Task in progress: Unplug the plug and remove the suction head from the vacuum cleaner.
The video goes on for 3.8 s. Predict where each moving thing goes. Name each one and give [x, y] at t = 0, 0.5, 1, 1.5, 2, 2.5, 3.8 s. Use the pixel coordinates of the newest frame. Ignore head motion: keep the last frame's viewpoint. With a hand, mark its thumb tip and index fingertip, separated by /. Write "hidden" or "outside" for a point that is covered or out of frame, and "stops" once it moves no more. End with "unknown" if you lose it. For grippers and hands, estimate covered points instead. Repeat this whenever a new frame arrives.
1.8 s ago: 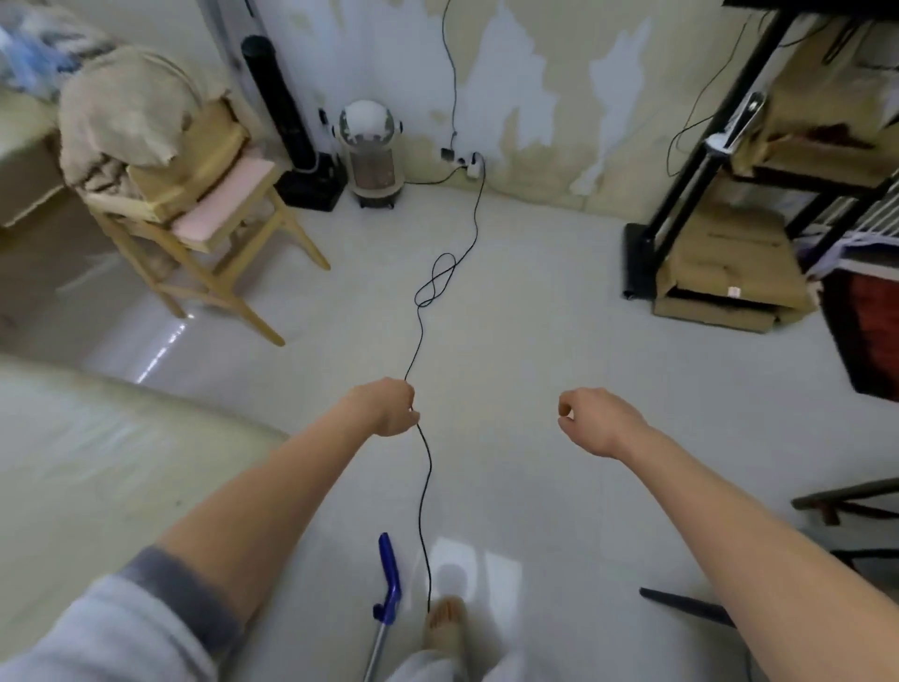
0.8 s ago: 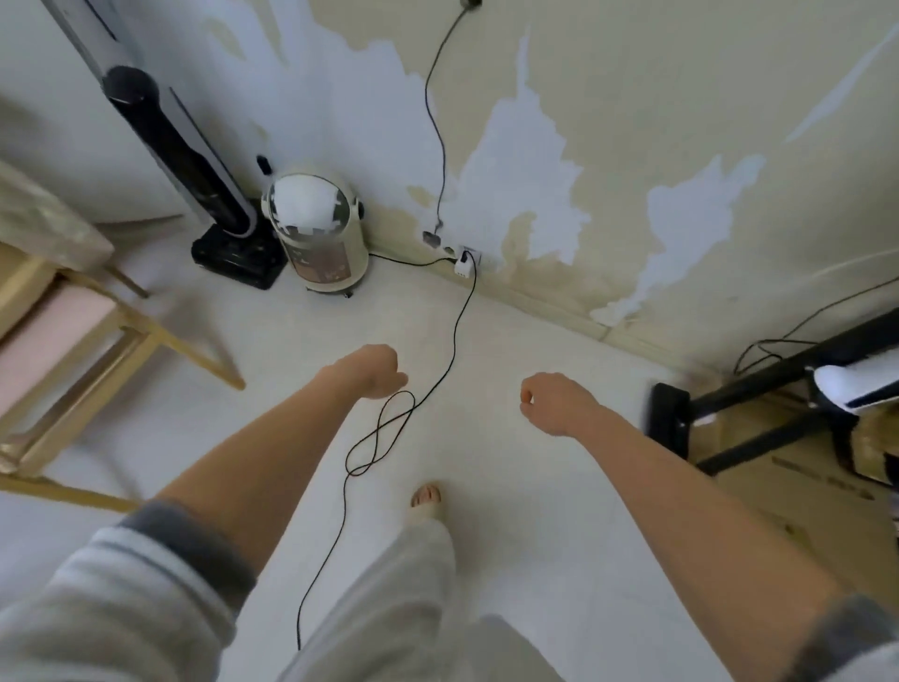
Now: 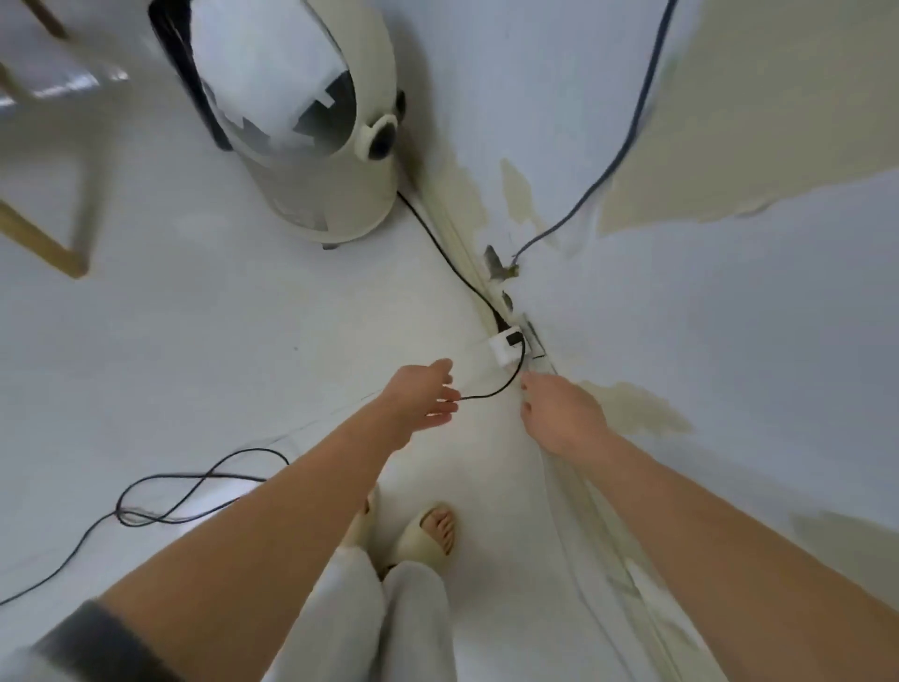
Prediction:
black power cord with plug: [190, 492] [190, 492] [314, 440] [233, 455] [107, 550] [97, 575] outside
left hand: [451, 364]/[455, 385] [460, 321]/[488, 350] [456, 318]/[491, 350] [442, 437]/[450, 435] [157, 588]/[167, 587] [103, 679]/[112, 667] unknown
right hand: [529, 395]/[526, 388] [514, 344]/[509, 326] [527, 340]/[522, 345] [427, 360]/[432, 353] [195, 493]/[189, 482] [150, 585]/[150, 590] unknown

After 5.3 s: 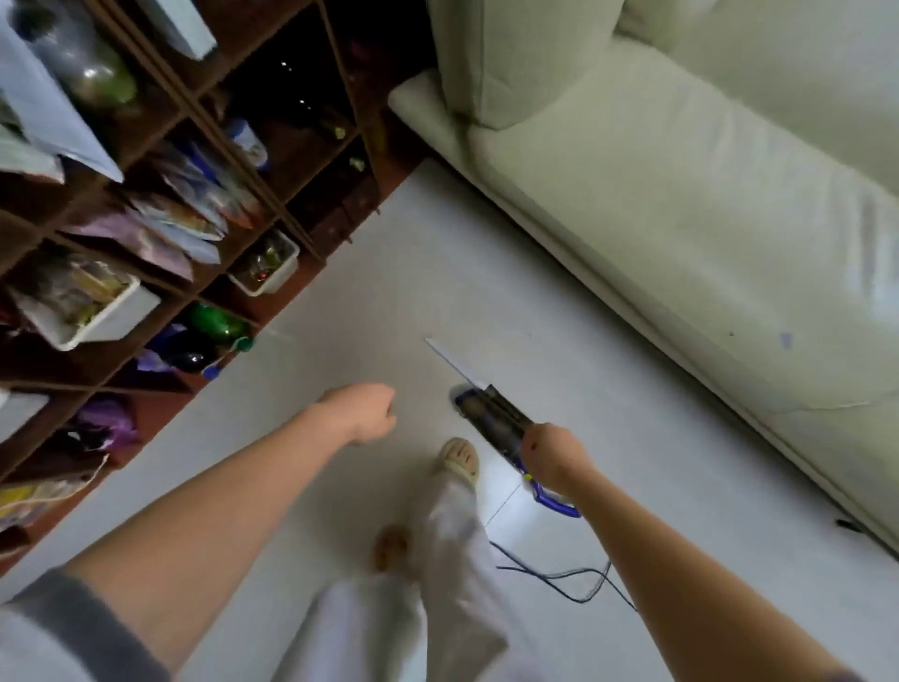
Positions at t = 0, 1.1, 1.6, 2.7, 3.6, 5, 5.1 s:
blue stick vacuum cleaner: [517, 443] [520, 468] [510, 470] [504, 465] [502, 457] [499, 444] [502, 444]
left hand: [393, 410]/[385, 408] [465, 376]/[472, 370] [445, 380]/[456, 380] [460, 400]/[465, 393] [451, 397]/[447, 395] stops
right hand: [530, 445]/[527, 450] [478, 387]/[488, 391] [464, 408]/[472, 404] stops

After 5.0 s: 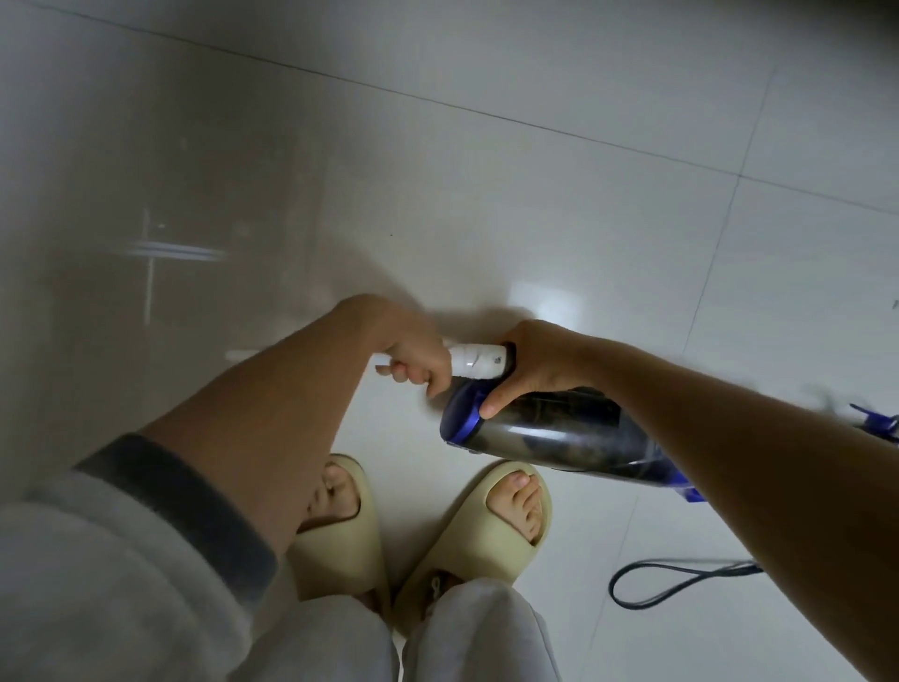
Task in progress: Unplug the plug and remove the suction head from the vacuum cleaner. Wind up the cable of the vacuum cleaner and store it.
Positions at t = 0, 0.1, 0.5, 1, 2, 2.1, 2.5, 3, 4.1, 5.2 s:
blue stick vacuum cleaner: [597, 429] [602, 424] [598, 405] [715, 400] stops
left hand: [432, 390]/[422, 370] [439, 393]/[424, 381] [405, 315]/[394, 326] unknown
right hand: [480, 419]/[482, 384] [482, 411]/[488, 379] [492, 360]/[506, 336] unknown

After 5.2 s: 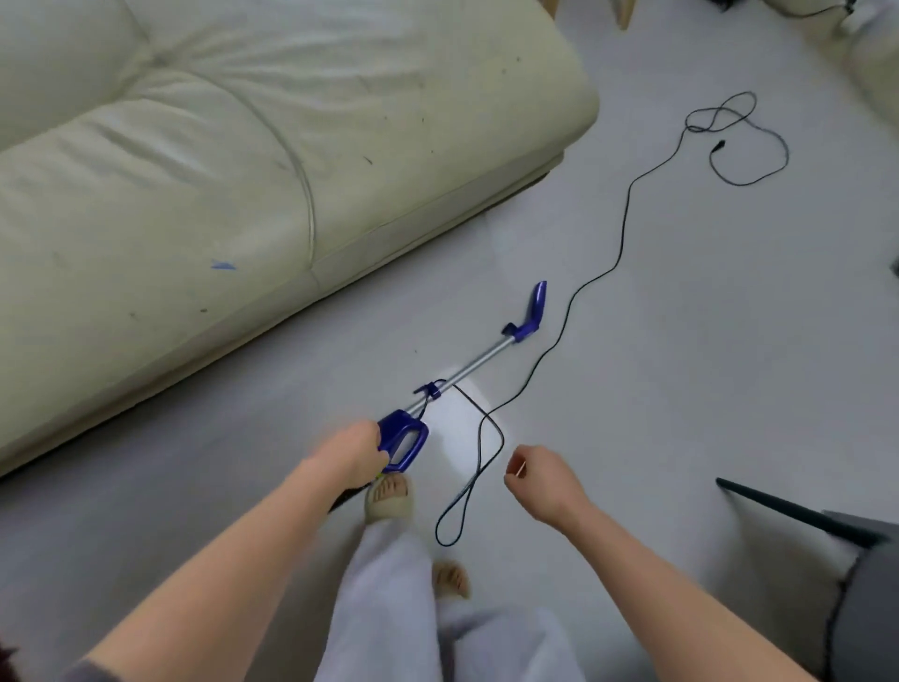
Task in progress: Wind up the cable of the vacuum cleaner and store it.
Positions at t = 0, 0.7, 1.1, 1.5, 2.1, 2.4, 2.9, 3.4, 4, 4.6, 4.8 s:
black power cord with plug: [615, 267] [615, 267] [518, 398] [567, 393] [680, 313] [735, 282] [755, 179] [740, 168] [748, 183] [765, 195] [734, 201]
left hand: [378, 448]/[375, 444] [461, 420]/[465, 411] [481, 423]/[488, 413] [551, 408]/[535, 406] [615, 322]/[605, 330] [667, 309]/[656, 325] [580, 211]/[586, 218] [634, 223]/[638, 236] [657, 246]/[661, 262] [616, 255]/[625, 267] [640, 258]/[649, 273]
right hand: [516, 473]/[509, 477] [499, 417]/[481, 406] [517, 423]/[508, 413] [552, 402]/[561, 413] [633, 350]/[634, 381] [677, 331]/[702, 344] [703, 246]/[722, 257] [635, 265]/[648, 279] [667, 268]/[674, 280] [674, 255]/[688, 269] [661, 245]/[676, 259]

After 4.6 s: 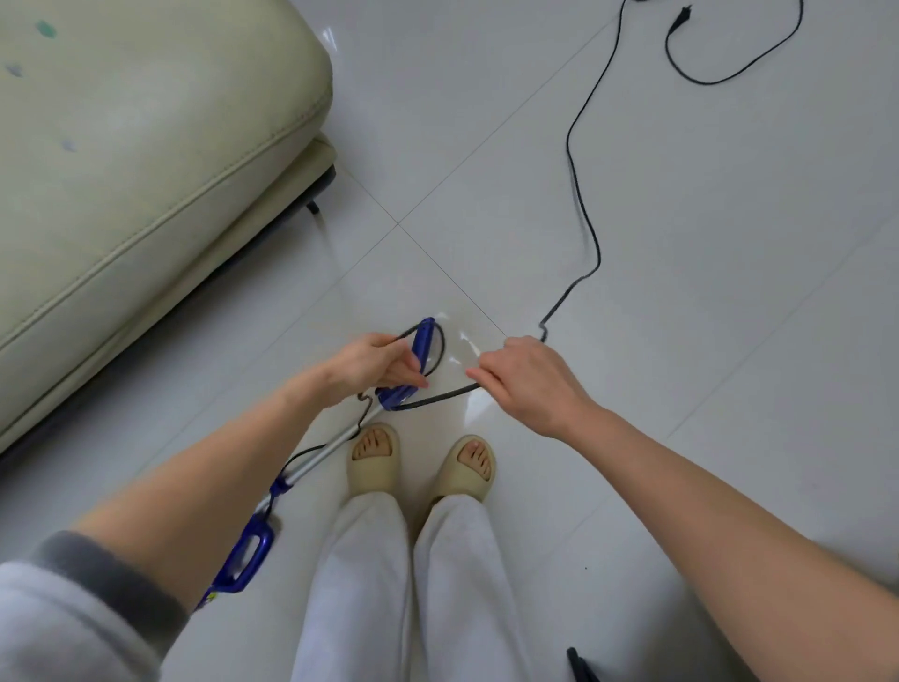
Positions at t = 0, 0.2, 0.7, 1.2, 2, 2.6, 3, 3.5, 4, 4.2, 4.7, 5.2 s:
black power cord with plug: [545, 326] [507, 316] [421, 354] [446, 282] [441, 276] [451, 257] [432, 242] [437, 300] [446, 313] [437, 278] [407, 260] [419, 308]
left hand: [401, 344]/[414, 368] [435, 351]/[451, 378] [352, 322]/[346, 339] [401, 267]/[411, 291] [409, 253]/[410, 271] [412, 237]/[410, 258] [397, 227]/[404, 242] [442, 287]/[440, 299] [440, 288]/[431, 310] [410, 255]/[408, 275] [399, 245]/[399, 262] [424, 282]/[422, 298]
right hand: [470, 364]/[497, 386] [451, 341]/[476, 369] [464, 362]/[482, 389] [464, 312]/[471, 328] [463, 278]/[475, 298] [486, 262]/[494, 271] [499, 288]/[503, 291] [447, 318]/[463, 322] [458, 294]/[471, 298] [487, 281]/[496, 291] [474, 288]/[479, 290] [434, 323]/[446, 325]

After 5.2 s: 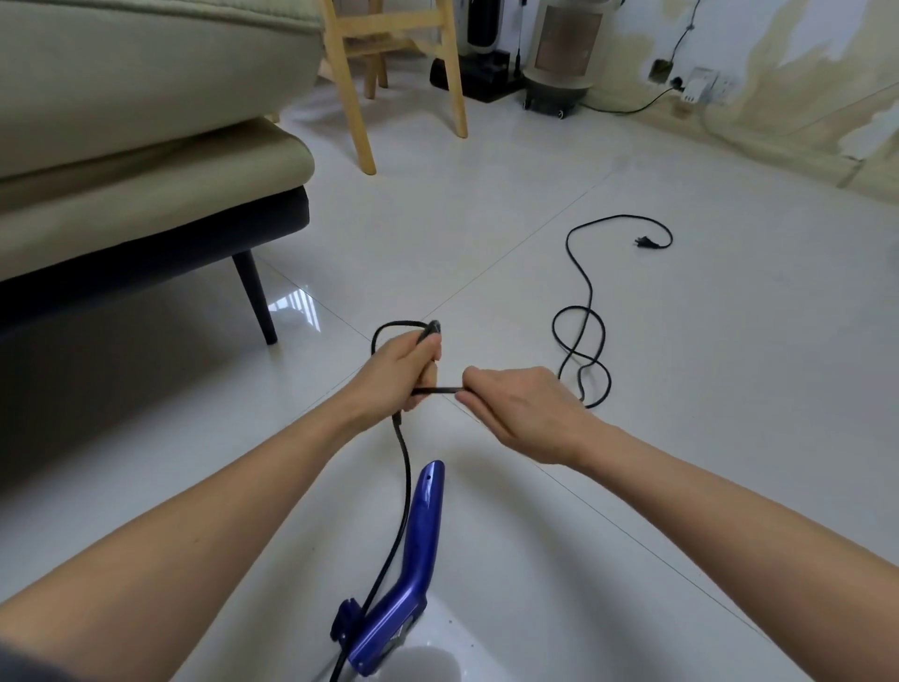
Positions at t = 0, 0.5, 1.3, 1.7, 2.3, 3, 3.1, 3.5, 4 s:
black power cord with plug: [428, 382] [456, 378] [398, 343] [428, 375] [413, 425] [403, 335] [391, 335] [420, 381] [409, 360]
left hand: [436, 337]/[433, 363] [458, 317]/[460, 349] [380, 266]/[389, 282] [451, 344]/[449, 365] [446, 376]/[442, 397] [357, 269]/[357, 285] [339, 276]/[332, 289] [426, 320]/[431, 344] [404, 300]/[399, 313]
right hand: [463, 391]/[484, 399] [495, 329]/[516, 343] [533, 388]/[516, 389] [457, 410]/[478, 410] [508, 368]/[512, 376] [490, 403]/[525, 409] [488, 442]/[524, 443] [470, 405]/[456, 410] [582, 371]/[574, 341]

